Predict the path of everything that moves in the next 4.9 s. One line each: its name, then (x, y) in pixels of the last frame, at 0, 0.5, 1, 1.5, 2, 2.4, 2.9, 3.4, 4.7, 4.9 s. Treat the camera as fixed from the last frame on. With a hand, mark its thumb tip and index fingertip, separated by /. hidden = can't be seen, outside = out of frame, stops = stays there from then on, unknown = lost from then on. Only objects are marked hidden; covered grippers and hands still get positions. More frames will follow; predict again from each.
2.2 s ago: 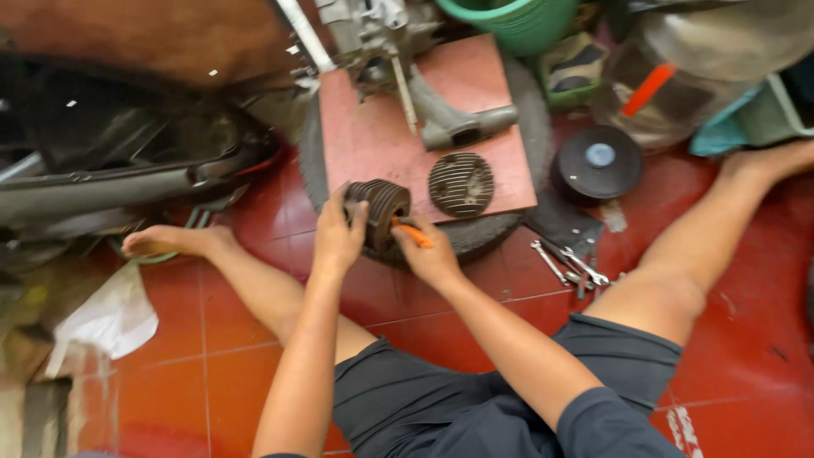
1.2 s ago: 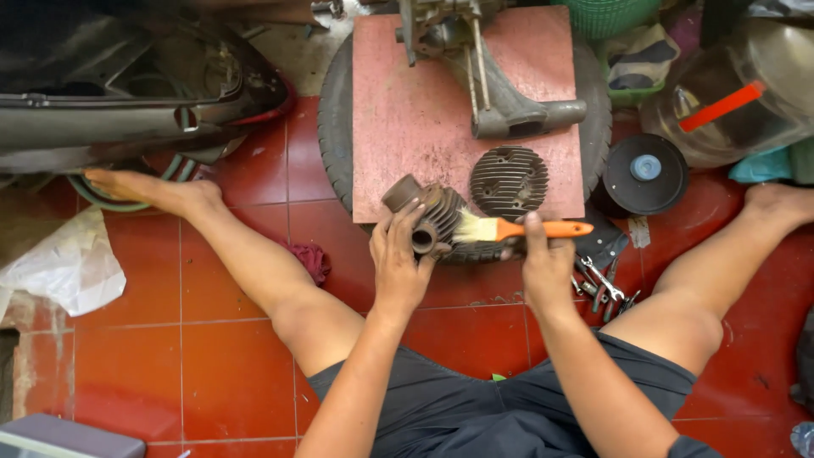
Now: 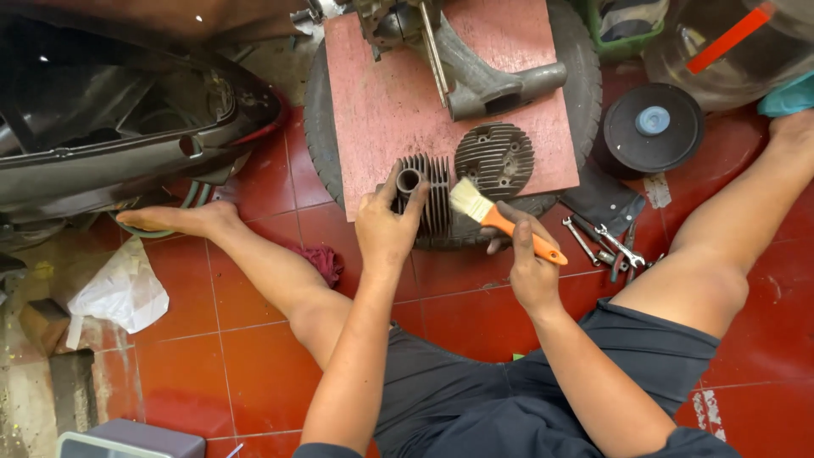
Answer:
finned engine cylinder block: (424, 193) (414, 195) (407, 190) (410, 188) (409, 190) (410, 193) (409, 202) (410, 201) (402, 185) (406, 183)
orange-handled paintbrush: (502, 221) (452, 215) (446, 226) (457, 239) (467, 249) (488, 220) (476, 230) (484, 230) (466, 236) (488, 220)
left hand: (428, 190)/(398, 169) (409, 193)/(388, 172) (394, 184)/(376, 172) (394, 175)/(379, 161) (391, 177)/(376, 164) (393, 188)/(374, 168) (384, 211)/(379, 176) (382, 204)/(376, 174) (370, 164)/(360, 172) (371, 164)/(364, 171)
right hand: (523, 219)/(498, 203) (442, 213)/(440, 204) (442, 221)/(435, 217) (449, 232)/(448, 240) (470, 233)/(458, 236) (493, 210)/(488, 223) (487, 218)/(474, 222) (484, 222)/(476, 223) (467, 242)/(460, 225) (487, 224)/(482, 208)

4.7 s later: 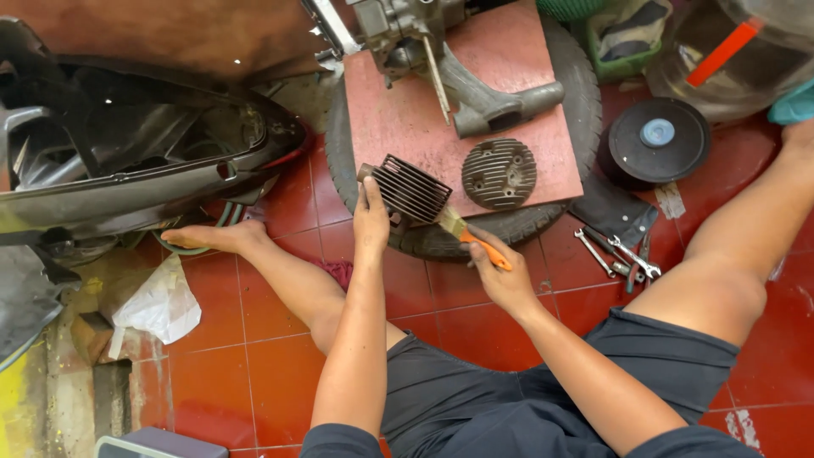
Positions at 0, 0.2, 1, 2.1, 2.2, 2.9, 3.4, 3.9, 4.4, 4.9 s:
finned engine cylinder block: (408, 190) (412, 187) (421, 196) (421, 200) (426, 205) (431, 209) (427, 209) stops
orange-handled paintbrush: (471, 238) (491, 222) (467, 194) (464, 216) (462, 228) (464, 252) (461, 251) (477, 278) (471, 281) (460, 265)
left hand: (375, 170)/(368, 177) (376, 170)/(372, 176) (402, 191)/(380, 181) (414, 206)/(384, 184) (422, 216)/(390, 188) (432, 225)/(401, 188) (428, 224)/(396, 188) stops
right hand: (471, 244)/(465, 227) (490, 226)/(485, 210) (451, 220)/(458, 193) (466, 231)/(457, 212) (464, 239)/(458, 219) (463, 270)/(458, 245) (460, 270)/(455, 247) (474, 282)/(470, 267) (469, 288)/(465, 274) (460, 279)/(455, 258)

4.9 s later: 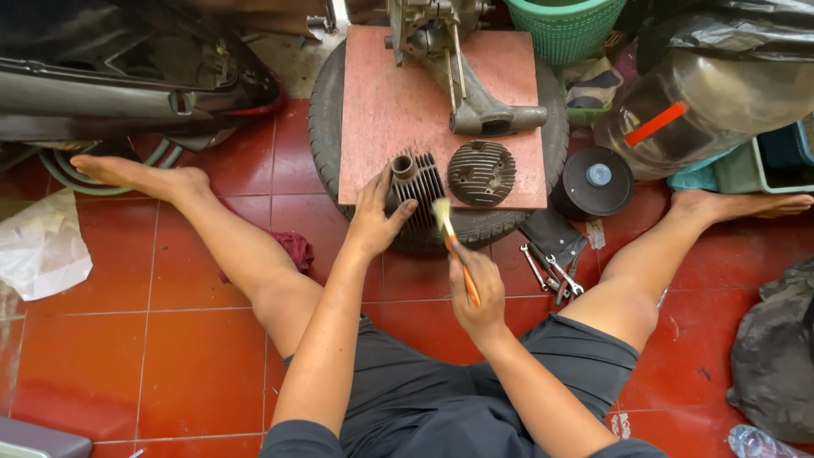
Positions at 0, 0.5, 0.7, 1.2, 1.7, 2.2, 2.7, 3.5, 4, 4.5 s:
finned engine cylinder block: (418, 191) (415, 194) (418, 194) (415, 187) (413, 173) (425, 176) (420, 163) (400, 163) (413, 178) (408, 176)
orange-handled paintbrush: (454, 247) (451, 202) (451, 260) (447, 190) (442, 175) (459, 172) (472, 190) (482, 197) (496, 205) (490, 197)
left hand: (420, 202)/(391, 163) (419, 211)/(392, 167) (419, 218)/(393, 169) (415, 198)/(384, 157) (389, 180)/(380, 176) (393, 186)/(384, 173) (396, 175)/(382, 160) (381, 183)/(370, 184) (408, 205)/(377, 208) (424, 202)/(378, 204)
right hand: (452, 259)/(450, 239) (446, 213)/(439, 200) (446, 251)/(447, 252) (435, 211)/(439, 183) (415, 201)/(427, 173) (422, 209)/(453, 178) (432, 236)/(472, 190) (445, 253)/(477, 196) (487, 204)/(495, 203) (494, 184)/(486, 191)

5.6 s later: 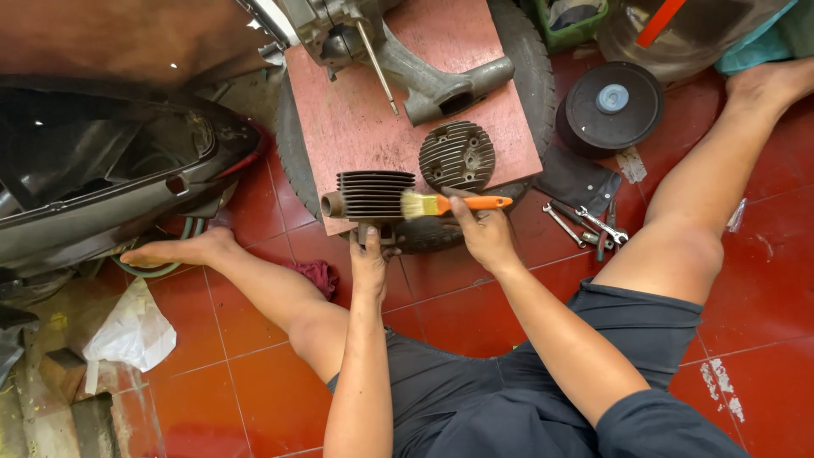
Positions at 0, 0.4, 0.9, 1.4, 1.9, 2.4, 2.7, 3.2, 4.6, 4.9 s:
finned engine cylinder block: (373, 197) (373, 191) (375, 191) (383, 189) (391, 189) (386, 193) (387, 193) (389, 194) (409, 222) (411, 216)
orange-handled paintbrush: (453, 204) (420, 220) (414, 225) (403, 245) (427, 202) (396, 189) (395, 183) (420, 185) (406, 208) (462, 227)
left hand: (373, 225)/(360, 224) (371, 228)/(360, 224) (379, 220)/(359, 226) (386, 228)/(371, 224) (407, 221)/(370, 215) (407, 222)/(381, 215) (407, 221)/(386, 217) (406, 221)/(381, 217) (411, 246)/(391, 235) (410, 245)/(390, 232)
right hand: (454, 198)/(449, 191) (411, 216)/(404, 209) (408, 227)/(399, 213) (399, 254)/(390, 237) (426, 211)/(423, 196) (387, 181)/(390, 186) (389, 174)/(389, 175) (412, 184)/(408, 175) (401, 220)/(396, 215) (466, 227)/(458, 227)

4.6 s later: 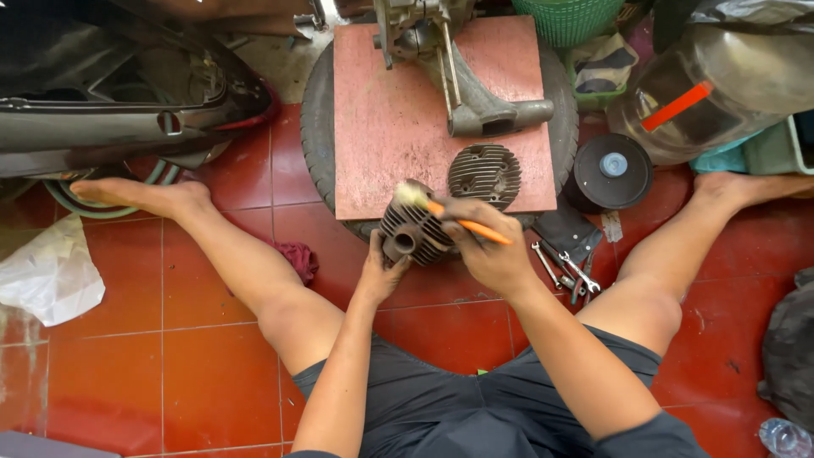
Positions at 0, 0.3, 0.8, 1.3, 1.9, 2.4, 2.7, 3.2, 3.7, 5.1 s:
finned engine cylinder block: (416, 230) (419, 226) (416, 220) (405, 186) (405, 181) (389, 181) (391, 177) (415, 190) (424, 170) (421, 169)
orange-handled paintbrush: (448, 214) (479, 248) (476, 246) (454, 241) (463, 192) (438, 191) (440, 190) (479, 201) (469, 238) (498, 195)
left hand: (414, 254)/(393, 239) (412, 253)/(393, 235) (388, 220)/(386, 211) (380, 180)/(375, 187) (372, 189)/(379, 185) (366, 201)/(364, 184) (393, 223)/(362, 193) (397, 195)/(380, 192) (404, 158)/(384, 165) (399, 150)/(379, 163)
right hand: (439, 223)/(435, 218) (483, 248)/(473, 247) (475, 246)/(469, 244) (450, 262)/(446, 251) (456, 191)/(450, 186) (427, 194)/(427, 180) (425, 194)/(427, 178) (463, 197)/(463, 184) (465, 230)/(463, 227) (488, 197)/(492, 180)

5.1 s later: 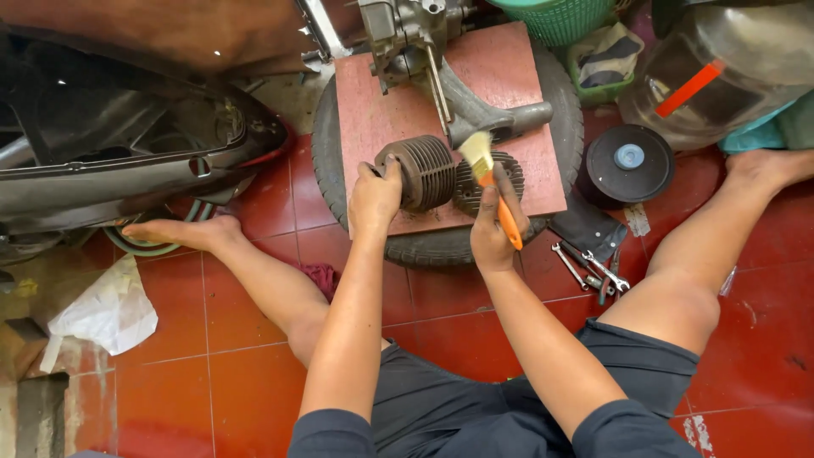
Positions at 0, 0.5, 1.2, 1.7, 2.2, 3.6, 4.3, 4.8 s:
orange-handled paintbrush: (491, 187) (489, 192) (459, 223) (460, 257) (439, 259) (470, 213) (437, 236) (442, 233)
left hand: (392, 157)/(377, 174) (389, 157)/(375, 171) (382, 154)/(379, 163) (380, 152)/(377, 163) (381, 154)/(377, 164) (382, 151)/(381, 164) (402, 169)/(394, 177) (380, 173)/(396, 184)
right hand: (481, 191)/(483, 173) (486, 188)/(484, 175) (446, 229)/(449, 215) (449, 258)/(448, 244) (435, 251)/(435, 237) (464, 217)/(466, 195) (430, 243)/(431, 226) (434, 244)/(434, 222)

